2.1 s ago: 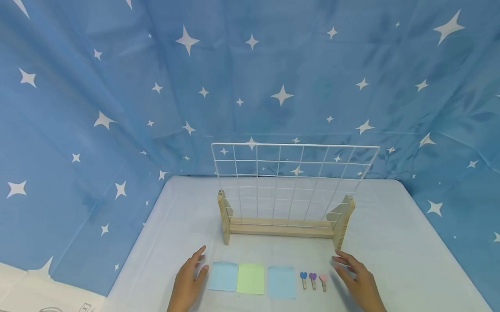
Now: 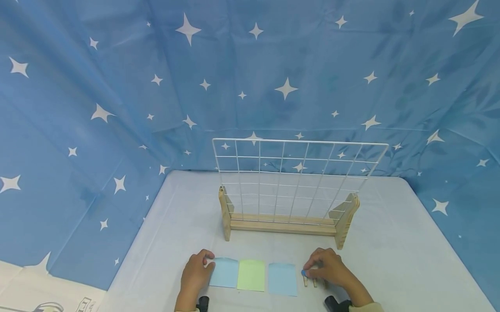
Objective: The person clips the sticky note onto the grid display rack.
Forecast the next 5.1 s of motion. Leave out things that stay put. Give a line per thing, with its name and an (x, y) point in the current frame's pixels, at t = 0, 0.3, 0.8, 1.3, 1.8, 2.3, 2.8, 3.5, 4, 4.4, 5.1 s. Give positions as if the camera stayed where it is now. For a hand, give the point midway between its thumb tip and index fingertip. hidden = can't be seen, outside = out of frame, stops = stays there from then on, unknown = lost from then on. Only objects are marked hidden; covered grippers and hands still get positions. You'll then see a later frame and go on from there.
light blue sticky note: (224, 273) (225, 273) (223, 271) (219, 267) (216, 261) (216, 254) (223, 248) (228, 236) (231, 231) (233, 228) (236, 222)
blue heart clothespin: (305, 276) (304, 276) (304, 270) (306, 254) (304, 237) (302, 233) (299, 228) (295, 219) (293, 214) (292, 210) (291, 204)
left hand: (217, 262) (217, 262) (212, 262) (208, 259) (203, 252) (205, 246) (211, 239) (216, 227) (219, 221) (222, 218) (225, 212)
right hand: (309, 273) (310, 273) (314, 269) (312, 253) (310, 235) (307, 230) (304, 225) (300, 218) (297, 213) (296, 209) (296, 203)

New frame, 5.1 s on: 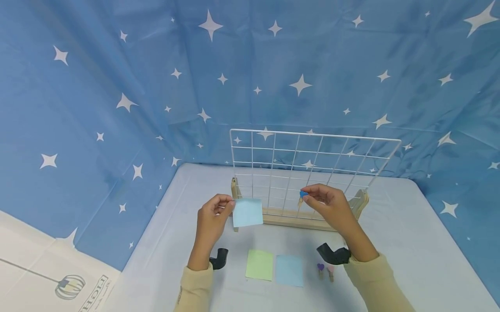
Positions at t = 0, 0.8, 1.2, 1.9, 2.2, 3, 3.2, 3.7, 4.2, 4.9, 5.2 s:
light blue sticky note: (248, 212) (252, 206) (253, 201) (256, 196) (258, 193) (259, 185) (260, 183) (261, 179) (261, 174) (260, 170) (260, 169)
blue heart clothespin: (302, 197) (301, 192) (299, 189) (295, 187) (296, 185) (292, 177) (292, 174) (288, 170) (285, 166) (278, 160) (277, 158)
left hand: (237, 202) (242, 194) (243, 190) (247, 183) (249, 180) (250, 173) (251, 171) (252, 166) (251, 162) (251, 158) (251, 157)
right hand: (307, 196) (306, 192) (304, 188) (301, 186) (301, 183) (299, 175) (298, 172) (294, 169) (292, 163) (286, 157) (284, 156)

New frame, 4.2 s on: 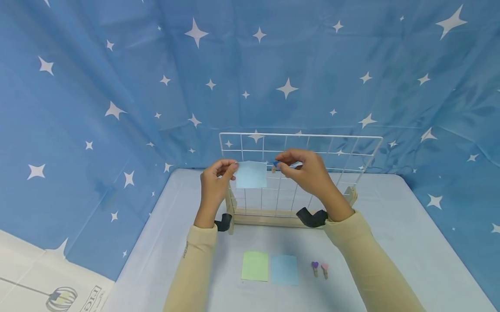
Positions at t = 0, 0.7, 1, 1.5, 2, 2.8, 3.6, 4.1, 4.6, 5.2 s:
light blue sticky note: (252, 175) (251, 172) (250, 170) (252, 167) stops
blue heart clothespin: (275, 166) (268, 160) (267, 159) (264, 153) (261, 149) (253, 148) stops
left hand: (242, 164) (241, 160) (241, 159) (242, 157) (243, 155) (244, 154) (242, 157) (240, 161) (241, 173) (246, 186)
right hand: (281, 164) (275, 158) (273, 157) (271, 152) (268, 147) (257, 145) (266, 153) (270, 161) (281, 173) (289, 186)

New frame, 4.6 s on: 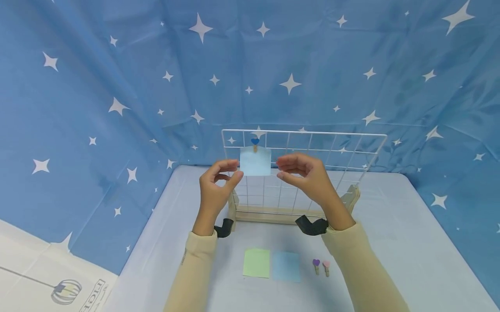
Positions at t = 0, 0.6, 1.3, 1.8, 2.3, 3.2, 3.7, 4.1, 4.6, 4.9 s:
left hand: (243, 168) (248, 182) (249, 193) (249, 198) (249, 204) (250, 215) (249, 221) (250, 226) (252, 231) (252, 233)
right hand: (283, 169) (291, 182) (299, 192) (305, 198) (310, 205) (313, 214) (315, 220) (317, 225) (319, 231) (321, 234)

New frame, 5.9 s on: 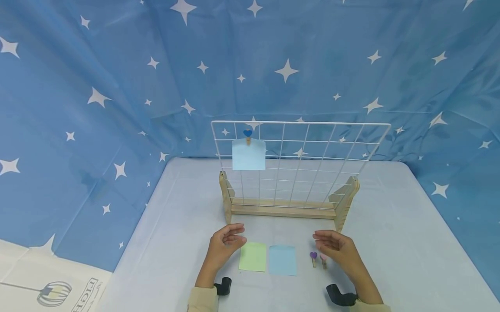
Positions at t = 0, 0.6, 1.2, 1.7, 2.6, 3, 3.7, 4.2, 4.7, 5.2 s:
light green sticky note: (253, 257) (253, 257) (253, 257) (253, 256) (251, 254) (249, 251) (250, 248) (251, 246) (252, 243) (251, 239)
purple heart clothespin: (313, 258) (313, 258) (313, 258) (313, 258) (320, 249) (322, 247) (324, 240) (324, 236) (322, 234) (324, 229)
left hand: (249, 234) (248, 239) (247, 245) (247, 248) (243, 243) (241, 240) (242, 238) (244, 237) (244, 233) (243, 228)
right hand: (320, 240) (319, 245) (319, 252) (318, 256) (327, 249) (328, 246) (329, 238) (328, 235) (326, 232) (329, 229)

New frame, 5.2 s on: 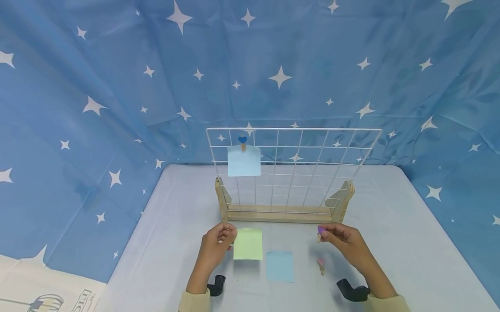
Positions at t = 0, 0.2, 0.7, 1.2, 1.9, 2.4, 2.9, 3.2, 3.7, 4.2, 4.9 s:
light green sticky note: (248, 244) (248, 243) (249, 244) (253, 240) (255, 234) (257, 229) (260, 226) (262, 226) (264, 225) (267, 223) (273, 217)
purple heart clothespin: (320, 233) (321, 233) (323, 231) (324, 229) (323, 225) (322, 220) (321, 217) (319, 216) (318, 215) (316, 209) (314, 205)
left hand: (240, 233) (240, 232) (242, 232) (244, 227) (246, 221) (247, 217) (251, 213) (253, 212) (254, 211) (256, 208) (264, 204)
right hand: (325, 233) (326, 232) (327, 231) (329, 229) (328, 225) (326, 220) (325, 218) (324, 216) (323, 214) (322, 209) (319, 205)

